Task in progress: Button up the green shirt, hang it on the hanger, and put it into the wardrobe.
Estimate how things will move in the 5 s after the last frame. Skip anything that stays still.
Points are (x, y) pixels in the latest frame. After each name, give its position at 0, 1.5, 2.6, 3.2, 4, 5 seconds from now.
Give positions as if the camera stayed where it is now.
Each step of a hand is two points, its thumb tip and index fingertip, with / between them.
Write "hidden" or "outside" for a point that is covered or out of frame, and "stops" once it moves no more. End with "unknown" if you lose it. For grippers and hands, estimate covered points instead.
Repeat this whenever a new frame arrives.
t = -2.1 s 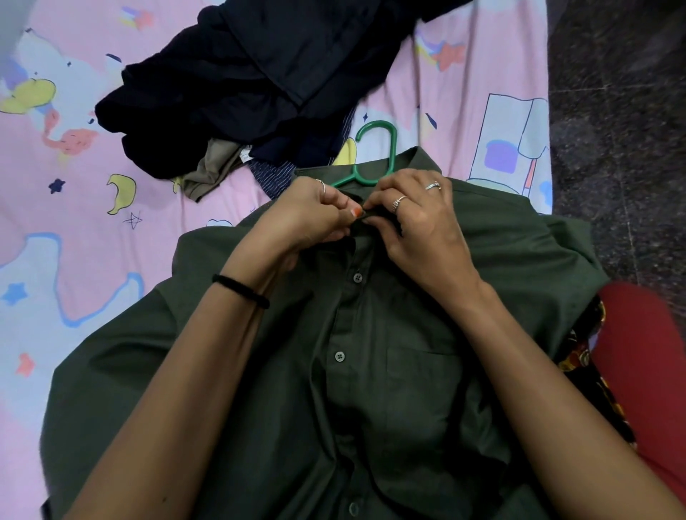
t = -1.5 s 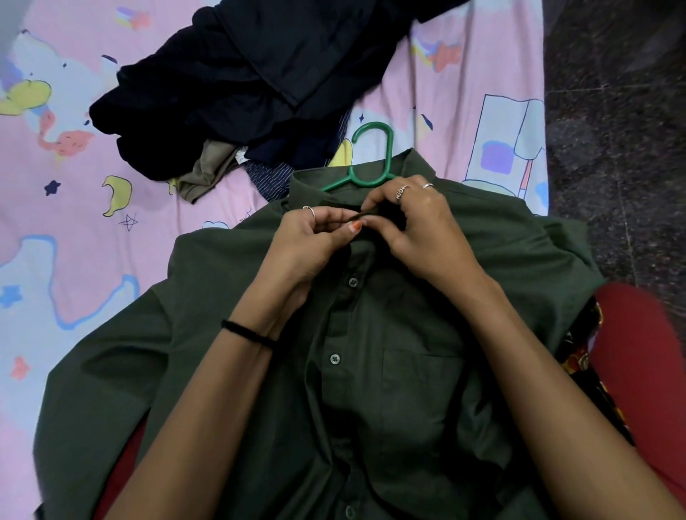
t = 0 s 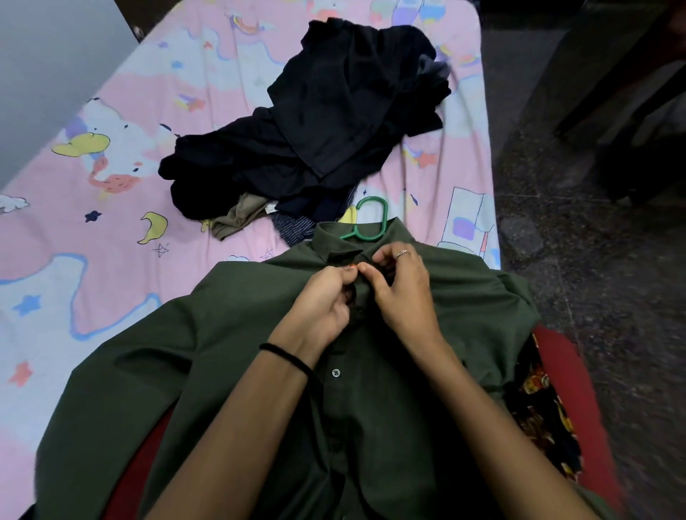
green button-up shirt: (343, 386) (330, 346) hidden outside hidden hidden
green plastic hanger: (367, 238) (375, 149) hidden hidden hidden hidden
left hand: (356, 274)/(369, 267) (232, 188)/(233, 171) unknown
right hand: (362, 265)/(374, 261) (404, 28)/(419, 26) unknown

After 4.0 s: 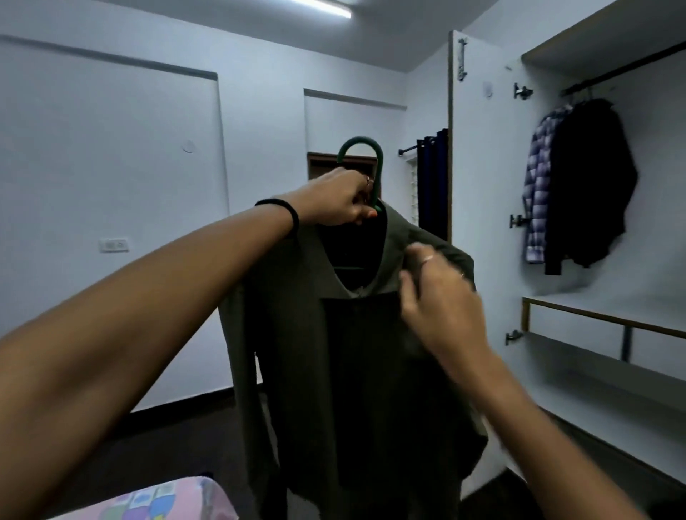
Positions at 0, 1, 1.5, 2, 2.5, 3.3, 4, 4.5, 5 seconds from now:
green button-up shirt: (354, 375) (543, 320) (579, 283) (609, 264) (626, 223) (601, 186) (588, 178) (583, 191) (579, 203)
green plastic hanger: (375, 198) (538, 180) (613, 154) (604, 169) (616, 139) (620, 109) (600, 96) (605, 110) (609, 138)
left hand: (373, 211)/(362, 209) (447, 236)/(436, 237) (477, 202)/(467, 204) (570, 190)/(551, 196) (574, 162)/(567, 172) (588, 116)/(581, 114) (575, 102)/(574, 98) (571, 122)/(566, 113) (581, 164)/(583, 153)
right hand: (401, 268)/(412, 233) (609, 189)/(615, 184) (666, 163)/(673, 162) (653, 169)/(659, 167) (657, 139)/(665, 133) (647, 156)/(654, 150) (655, 162)/(658, 164) (630, 186)/(633, 187) (608, 223)/(618, 224)

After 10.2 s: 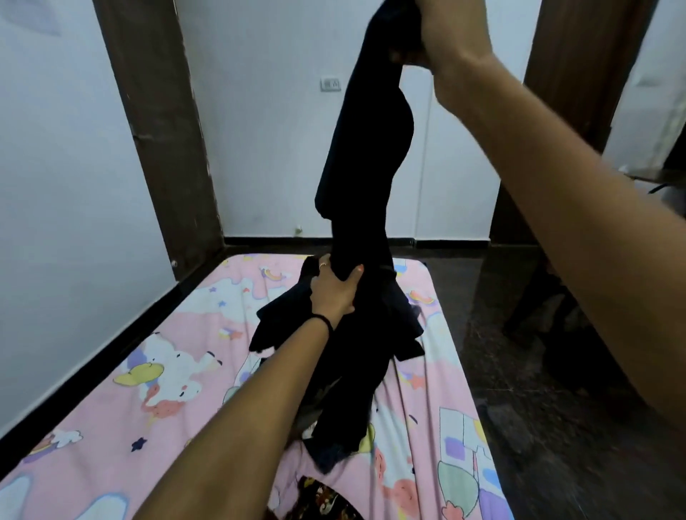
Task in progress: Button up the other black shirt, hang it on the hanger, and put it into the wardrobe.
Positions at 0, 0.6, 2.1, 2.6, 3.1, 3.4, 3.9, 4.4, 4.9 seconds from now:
black button-up shirt: (359, 204) (303, 143) (361, 135) (406, 244) (409, 235) (409, 252) (371, 7) (352, 333) (310, 327)
left hand: (361, 265)/(334, 259) outside outside/(341, 3) (379, 278)/(341, 250) (261, 201)/(264, 220) (283, 140)/(288, 151) outside (308, 246)/(284, 259) (316, 194)/(287, 206)
right hand: outside/(404, 10) outside (392, 86)/(383, 78) (445, 11)/(431, 12) outside (517, 83)/(502, 85) outside (476, 222)/(472, 225) (393, 270)/(394, 255)

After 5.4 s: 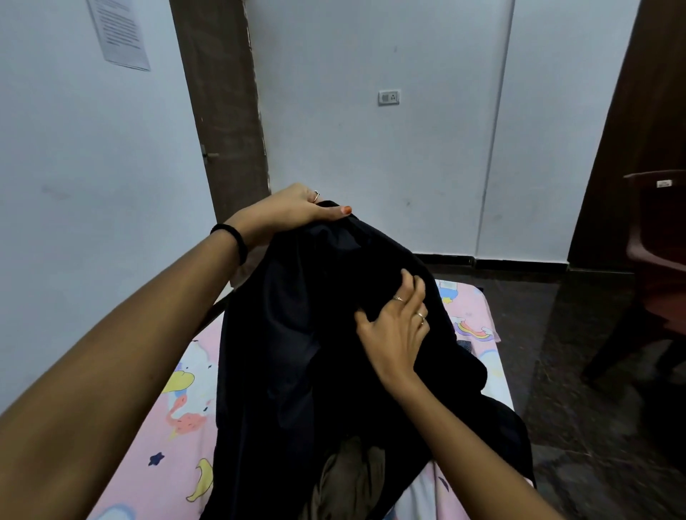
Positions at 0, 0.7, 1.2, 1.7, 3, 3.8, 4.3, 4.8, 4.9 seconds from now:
black button-up shirt: (332, 365) (390, 342) (463, 289) (395, 289) (441, 310) (346, 300) (405, 238) (393, 260) (392, 251)
left hand: (352, 210)/(323, 224) (348, 202)/(335, 213) (417, 245)/(399, 216) (305, 37)/(306, 81) (393, 186)/(390, 229) (343, 118)/(318, 74) outside outside outside
right hand: (357, 310)/(402, 275) (433, 194)/(441, 199) (492, 26)/(501, 23) (493, 112)/(523, 136) (463, 134)/(482, 136) (439, 134)/(431, 142) outside outside outside

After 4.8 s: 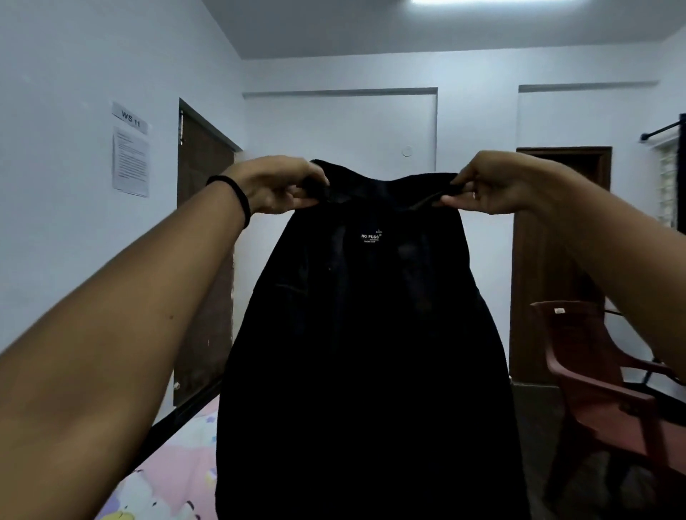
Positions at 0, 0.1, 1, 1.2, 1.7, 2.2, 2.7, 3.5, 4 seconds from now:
black button-up shirt: (370, 370) (369, 363) (382, 246) (369, 289) (346, 503) outside outside outside outside
left hand: (321, 189)/(322, 179) (317, 202)/(318, 187) outside (343, 72)/(315, 82) (332, 366)/(317, 367) outside outside outside outside
right hand: (453, 187)/(442, 190) (441, 185)/(432, 186) outside (462, 86)/(470, 73) (373, 385)/(383, 369) outside outside outside outside

